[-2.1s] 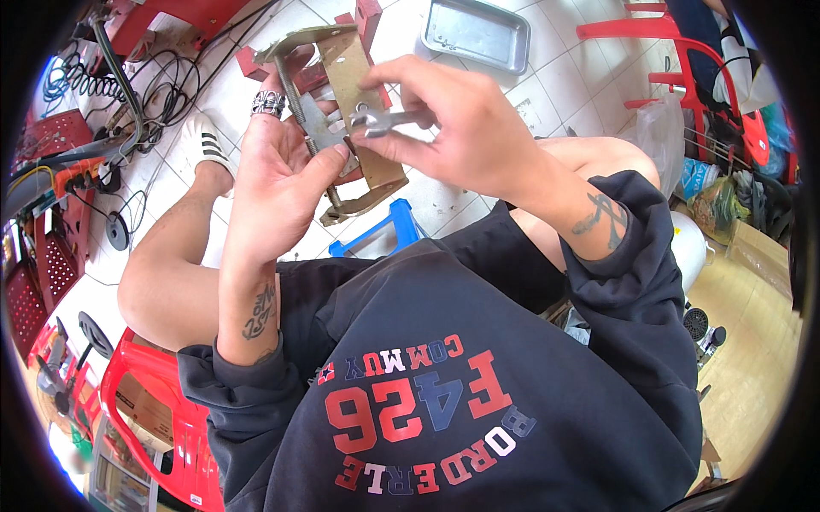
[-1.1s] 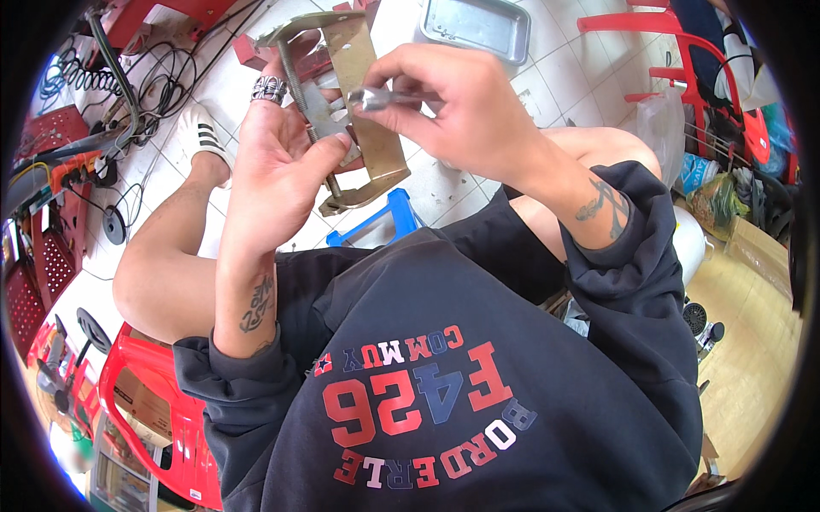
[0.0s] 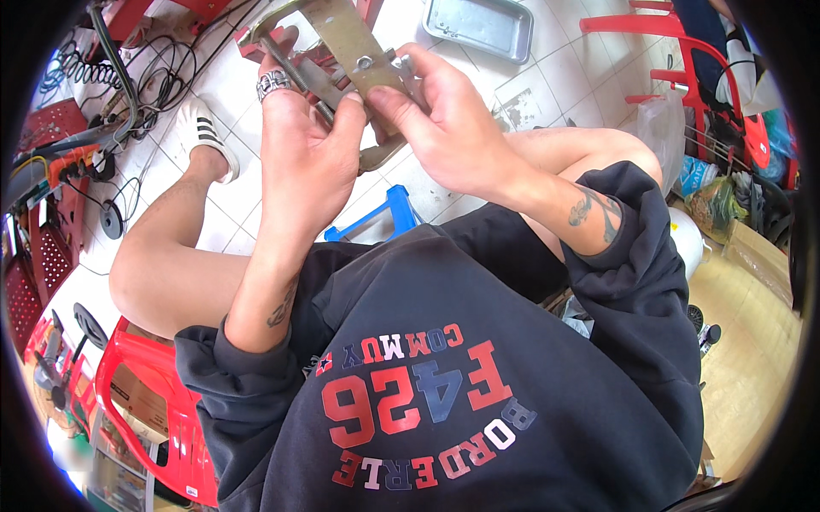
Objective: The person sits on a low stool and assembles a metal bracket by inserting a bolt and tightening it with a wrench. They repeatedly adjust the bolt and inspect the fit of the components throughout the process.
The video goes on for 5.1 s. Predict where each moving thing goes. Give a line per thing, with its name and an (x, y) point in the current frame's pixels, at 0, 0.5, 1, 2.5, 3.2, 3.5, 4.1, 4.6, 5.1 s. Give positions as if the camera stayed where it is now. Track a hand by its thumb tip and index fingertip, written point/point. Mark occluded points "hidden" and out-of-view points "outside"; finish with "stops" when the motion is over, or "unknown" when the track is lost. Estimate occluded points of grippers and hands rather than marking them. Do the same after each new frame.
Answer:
brass-coloured metal bracket assembly: (341, 74) (336, 64) (363, 182) (394, 86) (387, 92) (379, 104) (388, 113) (394, 126) (380, 100)
silver combination wrench: (407, 72) (437, 70) (499, 234) (470, 30) (468, 40) (463, 45) (447, 63) (447, 79) (455, 67)
left hand: (363, 107)/(332, 48) (341, 98)/(292, 33) (322, 172)/(328, 92) (298, 85)/(363, 60) (356, 108)/(343, 81) (343, 117)/(329, 89) (351, 110)/(350, 88) (357, 121)/(341, 90) (390, 118)/(358, 66)
right hand: (376, 90)/(373, 86) (408, 82)/(420, 66) (448, 166)/(461, 170) (429, 38)/(410, 18) (422, 50)/(409, 22) (416, 54)/(407, 13) (417, 52)/(393, 61) (413, 60)/(390, 69) (409, 70)/(408, 31)

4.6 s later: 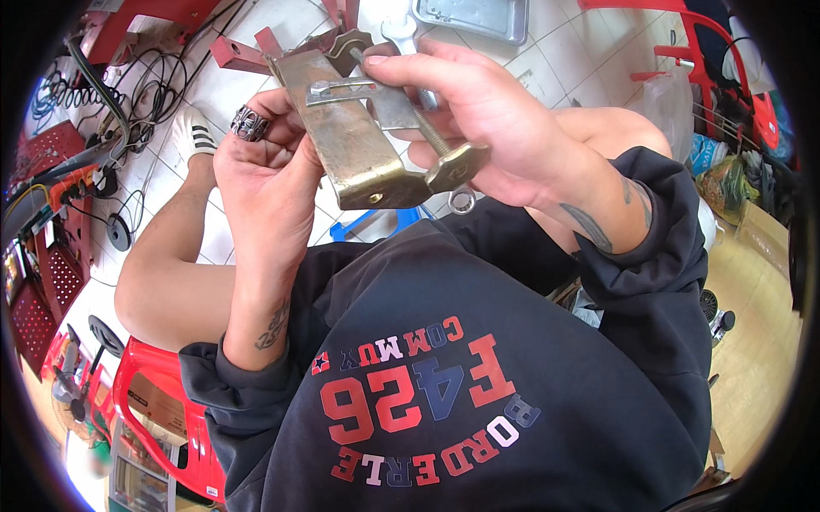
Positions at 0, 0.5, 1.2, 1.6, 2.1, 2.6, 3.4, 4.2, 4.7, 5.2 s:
brass-coloured metal bracket assembly: (368, 128) (345, 103) (333, 100) (342, 108) (330, 105) (328, 119) (337, 138) (320, 122) (317, 131) (324, 141)
silver combination wrench: (418, 70) (423, 57) (414, 68) (410, 55) (417, 40) (391, 45) (404, 88) (388, 69) (378, 79) (396, 86)
left hand: (329, 126)/(312, 93) (356, 123)/(323, 67) (354, 157)/(318, 63) (382, 165)/(327, 71) (357, 143)/(319, 66) (343, 152)/(352, 121) (366, 162)/(377, 153) (351, 139)/(353, 130) (378, 177)/(356, 106) (372, 190)/(333, 95)
right hand: (374, 56)/(355, 67) (368, 68)/(367, 23) (359, 50)/(347, 78) (382, 47)/(324, 71) (379, 23)/(367, 92) (358, 68)/(343, 94) (349, 108)/(342, 122) (339, 91)/(336, 108) (332, 98)/(318, 117) (339, 142)/(311, 101)

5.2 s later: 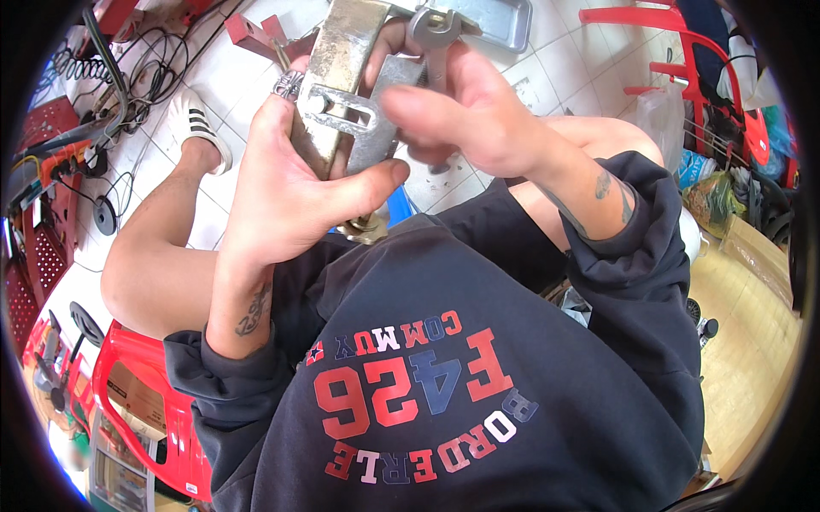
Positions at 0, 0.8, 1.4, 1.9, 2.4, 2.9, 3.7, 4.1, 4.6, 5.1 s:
brass-coloured metal bracket assembly: (355, 113) (380, 129) (384, 138) (377, 122) (374, 128) (373, 133) (361, 71) stops
silver combination wrench: (437, 67) (452, 35) (441, 75) (402, 81) (397, 98) (402, 103) (396, 39) (398, 38) (397, 44) (407, 46)
left hand: (396, 166)/(361, 73) (375, 205)/(371, 85) (367, 188)/(362, 106) (378, 163)/(360, 89) (367, 166)/(356, 98) (363, 170)/(358, 97) (355, 115)/(325, 32) (345, 114)/(316, 27) (347, 112)/(315, 29) (351, 109)/(325, 31)
right hand: (379, 110)/(349, 71) (444, 146)/(393, 39) (420, 177)/(397, 89) (408, 153)/(394, 70) (402, 159)/(378, 80) (404, 166)/(375, 83) (384, 110)/(389, 22) (375, 110)/(392, 1) (368, 113)/outside (374, 107)/outside

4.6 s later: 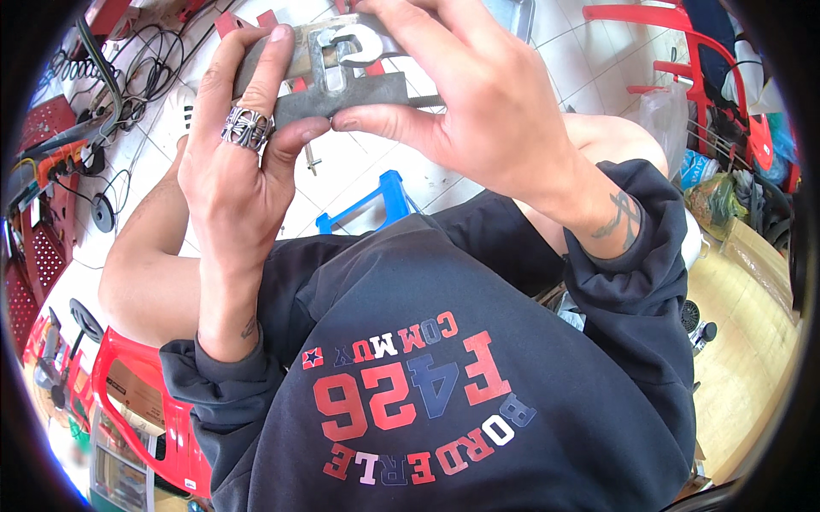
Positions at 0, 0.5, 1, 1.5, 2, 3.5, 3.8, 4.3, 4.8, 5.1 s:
brass-coloured metal bracket assembly: (336, 69) (340, 70) (328, 77) (331, 82) (351, 76) (254, 72) (264, 73) (298, 69) (358, 70) (382, 121)
silver combination wrench: (382, 45) (393, 46) (397, 61) (397, 64) (385, 10) (502, 38) (479, 3) (407, 27) (429, 90) (429, 147)
left hand: (332, 117)/(295, 31) (336, 114)/(305, 32) (340, 149)/(281, 37) (329, 139)/(283, 45) (359, 139)/(331, 41) (138, 114)/(320, 45) (145, 118)/(333, 64) (226, 79)/(357, 85) (350, 103)/(396, 147) (407, 159)/(399, 180)
right hand: (352, 120)/outside (359, 112)/outside (373, 124)/outside (372, 124)/outside (356, 104)/(376, 11) (351, 156)/(328, 41) (354, 102)/(319, 45) (351, 52)/(327, 32) (418, 114)/(402, 68) (420, 152)/(425, 125)

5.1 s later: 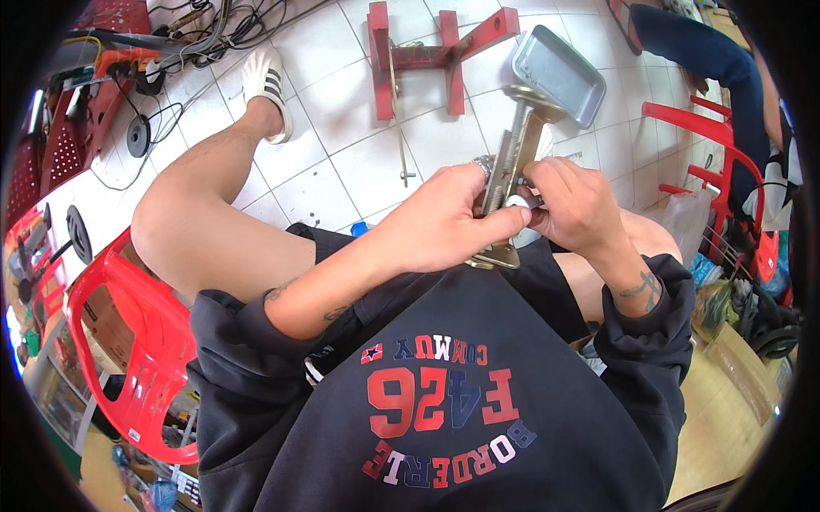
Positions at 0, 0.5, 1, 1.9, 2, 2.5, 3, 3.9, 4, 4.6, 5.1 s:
brass-coloured metal bracket assembly: (512, 169) (496, 167) (510, 180) (589, 114) (587, 122) (529, 122) (478, 135) (455, 151) (455, 150) (449, 169) (449, 161)
silver combination wrench: (530, 201) (506, 190) (592, 124) (594, 184) (593, 191) (549, 183) (515, 185) (495, 203) (493, 203) (490, 221) (493, 207)
long forked metal lever arm: (398, 115) (398, 115) (398, 115) (395, 118) (400, 118) (398, 106) (395, 123) (396, 133) stops
left hand: (529, 207)/(503, 219) (502, 156)/(495, 203) (518, 192)/(527, 197) (388, 132)/(392, 131) (389, 127)/(394, 125) (400, 136)/(408, 139) (390, 129)/(414, 143) (392, 154)/(401, 147) (393, 155)/(401, 146) (399, 160)/(396, 172) (414, 178)/(399, 178)
right hand: (519, 202)/(537, 184) (503, 201)/(521, 188) (546, 147)/(552, 132) (642, 115)/(625, 107) (635, 123)/(622, 118) (571, 110)/(559, 116) (504, 121)/(503, 128) (478, 144)/(478, 148) (476, 145)/(476, 148) (474, 159)/(476, 162) (470, 150)/(475, 153)

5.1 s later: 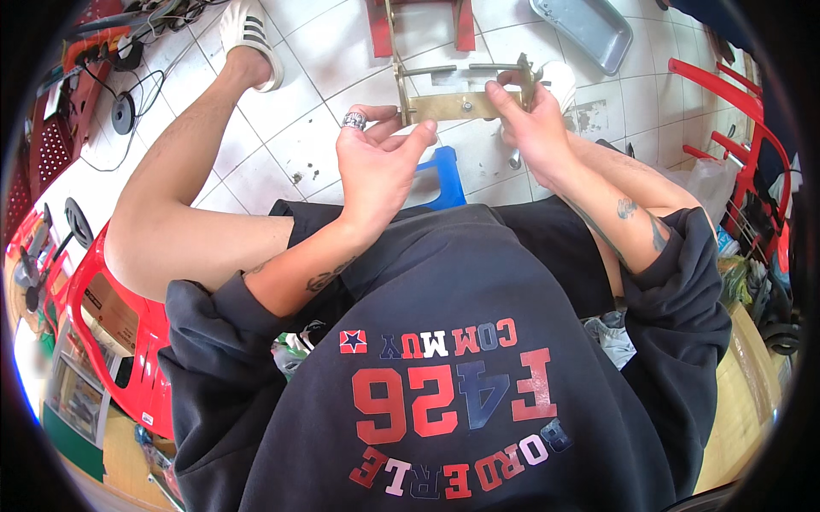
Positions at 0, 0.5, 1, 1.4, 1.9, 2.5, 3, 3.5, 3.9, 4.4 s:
brass-coloured metal bracket assembly: (464, 96) (467, 102) (459, 105) (441, 111) (431, 123) (437, 122) (450, 114) (460, 110) (461, 96) (462, 101)
silver combination wrench: (518, 154) (513, 162) (557, 114) (560, 32) (552, 10) (570, 13) (585, 16) (575, 139) (549, 92) (550, 93)
long forked metal lever arm: (396, 58) (398, 62) (397, 46) (391, 41) (384, 41) (391, 41) (399, 38) (398, 37) (387, 36) (387, 40)
left hand: (419, 116)/(401, 116) (417, 115)/(401, 117) (412, 119)/(394, 120) (386, 121)/(371, 121) (380, 135)/(367, 134) (388, 129)/(374, 129) (401, 121)/(385, 122) (409, 114)/(397, 116) (398, 103)/(388, 120) (401, 84)/(385, 116)
right hand: (490, 83)/(494, 88) (496, 87)/(496, 103) (542, 69)/(531, 88) (552, 30)/(558, 35) (546, 16)/(552, 19) (557, 24)/(567, 28) (570, 11)/(578, 16) (574, 97)/(562, 98) (542, 65)/(528, 57) (541, 63)/(532, 57)

